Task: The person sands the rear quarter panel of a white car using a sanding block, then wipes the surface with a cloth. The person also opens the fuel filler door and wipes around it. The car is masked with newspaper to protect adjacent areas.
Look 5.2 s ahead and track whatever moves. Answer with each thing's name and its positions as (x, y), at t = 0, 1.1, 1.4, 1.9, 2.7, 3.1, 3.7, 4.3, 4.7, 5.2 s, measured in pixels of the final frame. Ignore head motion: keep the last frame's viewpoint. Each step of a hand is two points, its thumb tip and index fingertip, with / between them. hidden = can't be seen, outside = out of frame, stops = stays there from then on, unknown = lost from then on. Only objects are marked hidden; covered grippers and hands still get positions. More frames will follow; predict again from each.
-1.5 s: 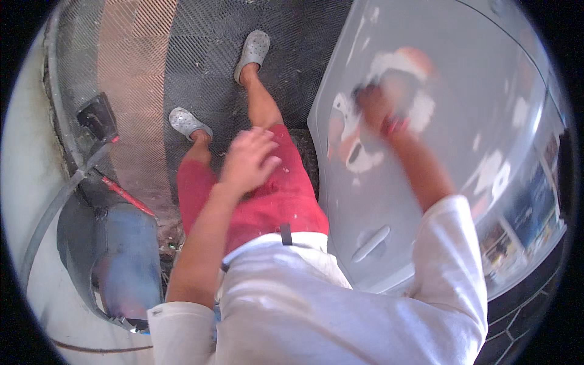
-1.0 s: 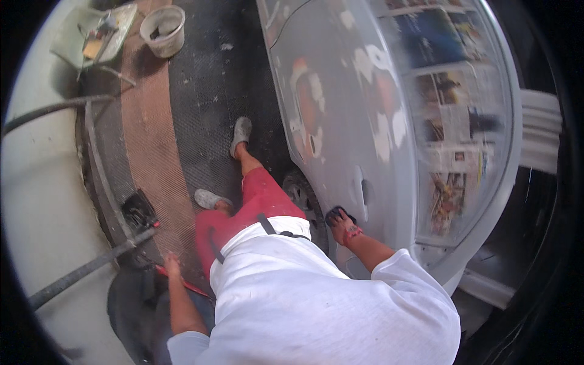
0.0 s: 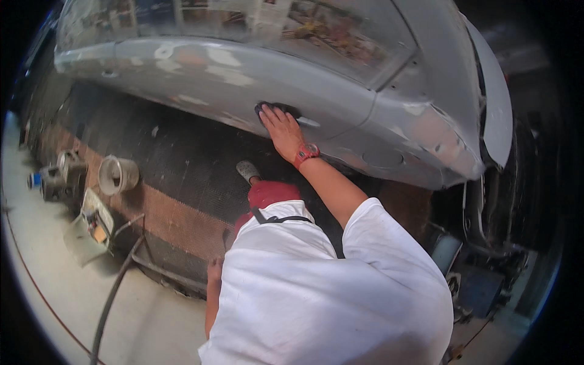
dark blue cloth: (276, 110) (339, 145) (324, 148) (228, 156) (323, 168) (352, 159) (318, 172) (361, 176) (349, 195) (362, 227)
left hand: (218, 256)/(219, 257) (196, 254)/(203, 254) (204, 269)/(205, 270) (185, 259)/(187, 260) (157, 224)/(159, 223) (189, 231)/(184, 227) (208, 224)/(203, 218) (205, 192)/(202, 186) (299, 193)/(293, 185) (366, 154)/(360, 155)
right hand: (276, 130)/(264, 111) (343, 146)/(360, 145) (333, 147)/(331, 143) (234, 148)/(232, 140) (331, 171)/(344, 169) (346, 156)/(361, 163) (331, 170)/(330, 162) (379, 167)/(387, 163) (362, 183)/(366, 177) (371, 214)/(373, 208)

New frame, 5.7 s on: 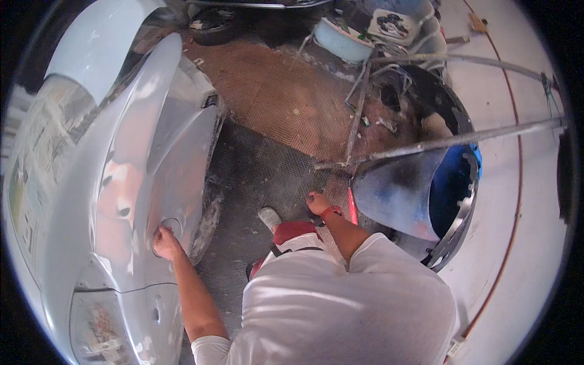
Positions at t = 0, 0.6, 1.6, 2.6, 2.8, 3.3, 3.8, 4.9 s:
dark blue cloth: (290, 226) (324, 227) (360, 131) (373, 42) (356, 47) (339, 74) hidden (338, 19)
metal scraper tool: hidden hidden hidden (361, 37) (361, 37) hidden hidden (320, 2)
left hand: (161, 226)/(167, 228) (164, 221)/(170, 226) (241, 183)/(241, 187) (264, 82)/(260, 88) (294, 119)/(286, 124) (321, 64)/(310, 68) (329, 69)/(320, 74) (321, 165)/(319, 172)
right hand: (306, 201)/(310, 195) (323, 213)/(327, 206) (358, 114)/(358, 122) (368, 35)/(366, 36) (349, 41)/(347, 41) (336, 66)/(336, 66) (335, 70)/(337, 68) (327, 10)/(322, 9)

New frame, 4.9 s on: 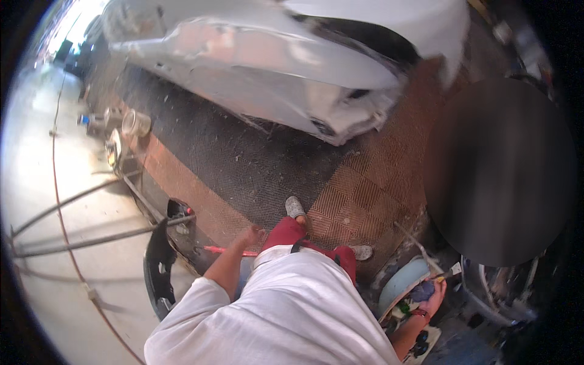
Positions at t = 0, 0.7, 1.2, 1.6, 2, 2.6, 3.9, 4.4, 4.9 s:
dark blue cloth: (422, 291) (263, 155) (226, 134) (222, 130) (222, 127) (225, 126) (263, 220) (309, 256) (395, 307)
round fuel filler door: hidden (204, 81) (204, 81) (204, 81) (204, 81) (204, 81) (175, 90) stops
metal scraper tool: (445, 275) (233, 120) (205, 104) (206, 98) (208, 97) (215, 94) hidden hidden hidden
left hand: (262, 231)/(259, 228) (228, 155)/(232, 156) (218, 138)/(223, 139) (201, 129)/(206, 130) (201, 136)/(207, 137) (197, 129)/(203, 130) (170, 100)/(171, 92) (174, 102)/(170, 94) (187, 166)/(189, 161)
right hand: (435, 281)/(441, 275) (254, 134)/(254, 133) (219, 116)/(225, 118) (219, 110)/(231, 110) (221, 109)/(232, 109) (226, 107)/(238, 106) (278, 210)/(279, 214) (325, 260)/(320, 261) (408, 315)/(408, 306)

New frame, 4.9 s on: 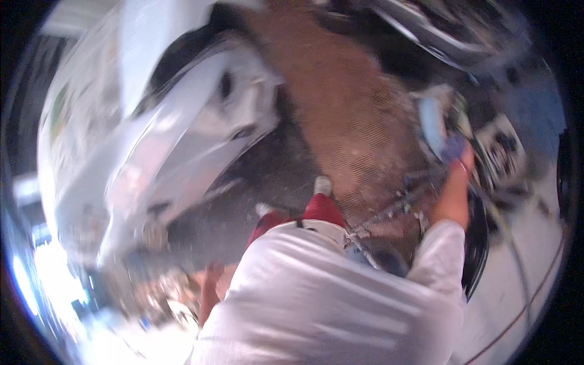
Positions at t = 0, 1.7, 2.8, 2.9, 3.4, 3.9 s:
dark blue cloth: (453, 148) (185, 208) (182, 210) (179, 212) (185, 206) (194, 229)
left hand: (223, 262)/(221, 258) (222, 299)/(224, 297) (219, 297)/(223, 296) (218, 298)/(222, 298) (201, 282)/(203, 280) (170, 258)/(169, 252)
right hand: (468, 139)/(459, 135) (186, 212)/(181, 204) (183, 214)/(178, 203) (183, 217)/(176, 205) (193, 210)/(181, 201) (194, 222)/(190, 215)

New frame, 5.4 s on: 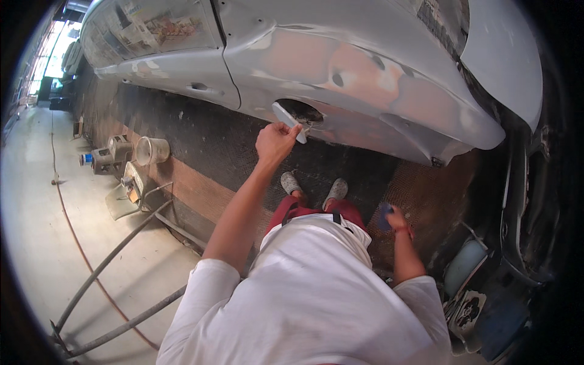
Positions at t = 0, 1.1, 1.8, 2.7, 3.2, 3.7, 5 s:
dark blue cloth: (385, 217) (396, 210) (374, 192) (261, 119) (260, 172) (284, 141) (385, 211)
round fuel filler door: (288, 121) (301, 111) (284, 123) (254, 135) (255, 130) (260, 129) (299, 112)
left hand: (299, 128)/(288, 137) (329, 126)/(321, 127) (303, 136)/(292, 147) (259, 144)/(251, 154) (264, 124)/(252, 127) (262, 130)/(245, 132) (322, 129)/(321, 123)
right hand: (386, 216)/(385, 208) (399, 211)/(399, 201) (377, 186)/(380, 180) (263, 124)/(257, 113) (266, 182)/(260, 168) (290, 132)/(291, 131) (393, 205)/(392, 199)

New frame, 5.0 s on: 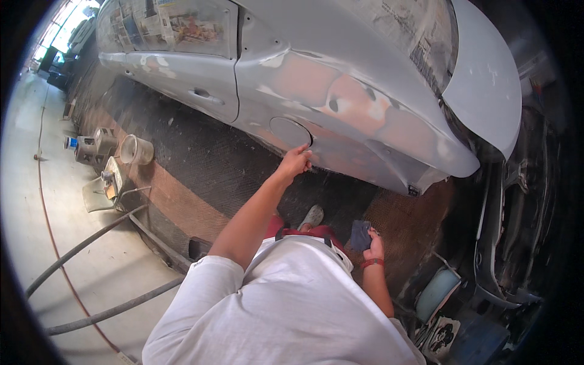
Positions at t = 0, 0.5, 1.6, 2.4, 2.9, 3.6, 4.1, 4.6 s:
dark blue cloth: (360, 235) (368, 226) (178, 188) (113, 150) (107, 148) (140, 154) (150, 156) (124, 150)
left hand: (310, 151)/(309, 146) (324, 148)/(323, 143) (173, 191)/(176, 190) (113, 168)/(115, 169) (110, 159)/(112, 161) (140, 154)/(140, 157) (147, 157)/(150, 160) (131, 155)/(129, 153)
right hand: (368, 230)/(368, 225) (376, 219)/(374, 214) (177, 181)/(184, 176) (112, 135)/(116, 131) (102, 139)/(105, 137) (141, 151)/(142, 151) (145, 154)/(147, 154) (119, 144)/(119, 144)

